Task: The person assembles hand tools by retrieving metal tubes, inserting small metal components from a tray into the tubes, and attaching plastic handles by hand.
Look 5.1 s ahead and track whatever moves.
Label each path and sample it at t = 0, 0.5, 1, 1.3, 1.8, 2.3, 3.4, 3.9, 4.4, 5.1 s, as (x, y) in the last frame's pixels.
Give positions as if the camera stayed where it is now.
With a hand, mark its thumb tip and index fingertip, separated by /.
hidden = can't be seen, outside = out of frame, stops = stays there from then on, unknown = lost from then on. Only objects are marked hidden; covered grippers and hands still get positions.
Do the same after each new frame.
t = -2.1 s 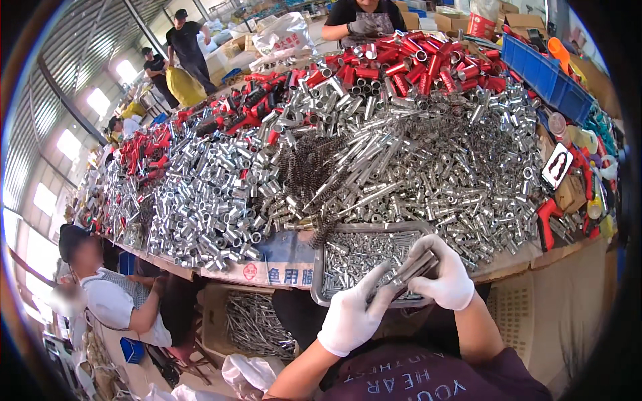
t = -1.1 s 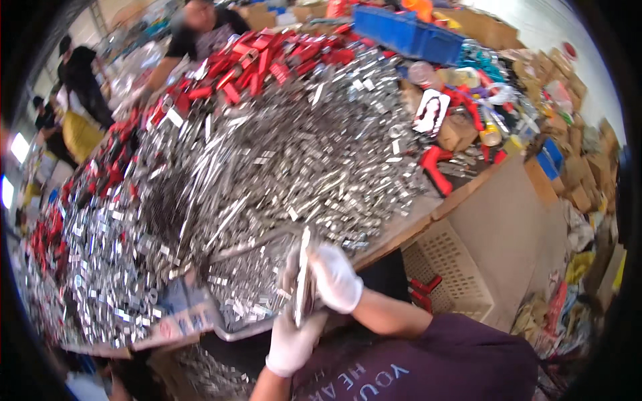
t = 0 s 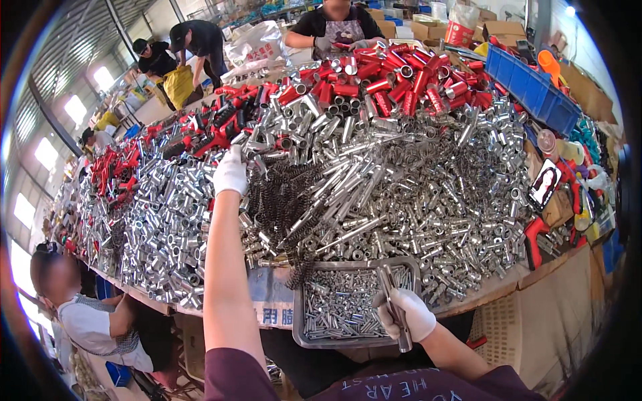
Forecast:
long steel tube: (394, 309) (389, 321) (398, 336) (402, 334) (392, 325) (393, 327) (397, 334) (403, 332) (402, 327) (402, 321)
red metal sleeve: hidden (352, 282) (385, 303) (388, 304) (378, 283) (374, 288) (382, 302) (393, 299) (401, 294) (390, 281)
dark coil spring: hidden hidden hidden hidden hidden (363, 268) (373, 281) (387, 277) (399, 274) (382, 254)
red and black pistol-grip handle: hidden hidden hidden hidden hidden hidden hidden hidden (216, 144) (214, 201)
left hand: (241, 165)/(244, 151) (340, 286)/(337, 260) (385, 277)/(381, 275) (387, 278)/(375, 282) (325, 225)/(328, 212) (362, 255)/(365, 246) (392, 265)/(373, 261) (219, 140)/(203, 136) (228, 149)/(213, 145) (222, 203)/(212, 207)
right hand: (394, 289)/(378, 306) (377, 311)/(368, 323) (373, 323)/(376, 323) (376, 323)/(371, 312) (373, 309)/(361, 299) (372, 316)/(359, 306) (375, 329)/(365, 318) (383, 322)/(375, 315) (391, 315)/(387, 304) (386, 306)/(376, 298)

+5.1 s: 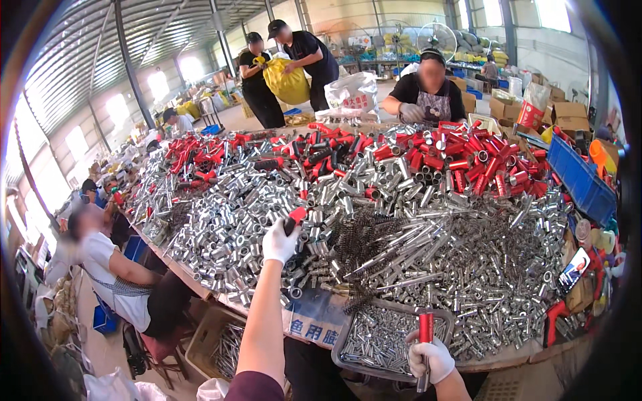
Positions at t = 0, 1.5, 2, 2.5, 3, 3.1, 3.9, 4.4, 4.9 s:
long steel tube: (424, 365) (423, 366) (423, 368) (419, 373) (411, 367) (417, 368) (418, 377) (413, 383) (401, 379)
red metal sleeve: (425, 329) (425, 326) (424, 328) (414, 339) (399, 344) (404, 346) (403, 351) (397, 355) (388, 352)
dark coil spring: (426, 305) (425, 303) (425, 306) (411, 319) hidden hidden hidden hidden hidden
red and black pistol-grip handle: (292, 222) (289, 233) (290, 232) (377, 282) (386, 310) (390, 312) (393, 313) (397, 312) (379, 315)
left hand: (300, 226)/(288, 226) (297, 237)/(285, 241) (296, 237)/(282, 236) (371, 283)/(370, 273) (398, 307)/(378, 304) (402, 311)/(378, 308) (408, 313)/(382, 312) (411, 318)/(394, 306) (390, 311)/(364, 313)
right hand: (416, 349)/(409, 341) (416, 347)/(408, 339) (414, 348)/(407, 340) (404, 356)/(397, 352) (396, 356)/(403, 346) (404, 355)/(411, 345) (396, 364)/(400, 350) (387, 377)/(385, 371) (386, 368)/(388, 355)

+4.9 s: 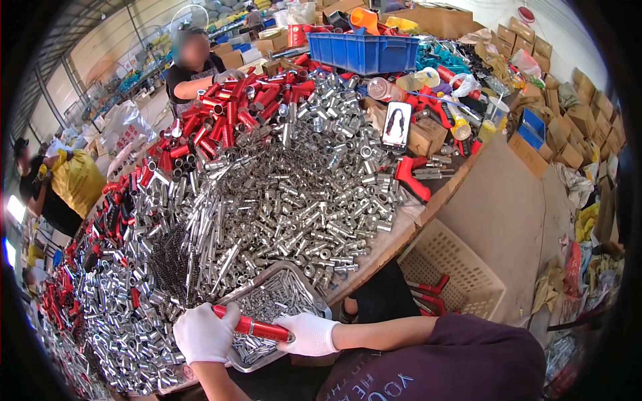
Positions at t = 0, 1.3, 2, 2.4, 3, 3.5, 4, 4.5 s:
long steel tube: (307, 341) (314, 347) (312, 365) (309, 338) (313, 344) (278, 317) (282, 303) (288, 304)
red metal sleeve: (270, 332) (279, 319) (277, 340) (292, 323) (283, 319) (315, 296) (329, 287) (331, 287)
red and black pistol-grip handle: (223, 316) (211, 295) (227, 274) (236, 268) (251, 260) (355, 277) (361, 280) (364, 276)
slim steel nozzle insert: hidden hidden hidden hidden hidden (189, 302) (246, 324) (252, 320)
left hand: (227, 306)/(213, 324) (170, 319)/(200, 282) (194, 297)/(232, 267) (220, 275)/(229, 247) (208, 296)/(209, 267) (199, 319)/(197, 313) (246, 327)/(243, 318) (178, 310)/(177, 309)
right hand: (281, 345)/(275, 332) (285, 344)/(283, 343) (303, 349)/(315, 361) (277, 342)/(281, 336) (292, 353)/(304, 348) (275, 311)/(273, 312) (291, 292)/(274, 295) (290, 300)/(275, 301)

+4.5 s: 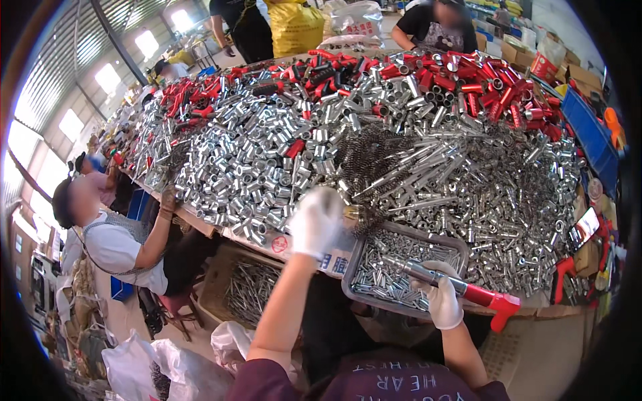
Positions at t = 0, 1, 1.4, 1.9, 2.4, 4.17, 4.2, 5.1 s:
long steel tube: (436, 278) (425, 280) (423, 284) (424, 288) (432, 278) (423, 347) (418, 343) hidden
red metal sleeve: (478, 296) (458, 299) (463, 295) (461, 297) (469, 291) (451, 354) (446, 349) hidden
red and black pistol-grip handle: (505, 310) (489, 317) (495, 302) (495, 303) (499, 301) (490, 366) (482, 358) (412, 326)
slim steel nozzle insert: (395, 263) (395, 262) (390, 274) (392, 279) (398, 266) (400, 341) (395, 336) hidden
short steel end cap: (327, 200) (372, 253) (372, 269) (374, 274) (395, 264) hidden hidden hidden
left hand: (338, 197)/(333, 194) (368, 247)/(371, 244) (377, 277)/(378, 267) (377, 286)/(382, 276) (401, 262)/(409, 248) (404, 345)/(411, 336) (397, 341)/(404, 330) (373, 294)/(372, 290)
right hand: (444, 276)/(428, 265) (421, 279)/(413, 264) (406, 291)/(407, 274) (403, 294)/(404, 278) (418, 278)/(416, 267) (453, 357)/(448, 339) (467, 354)/(457, 338) (403, 326)/(409, 316)

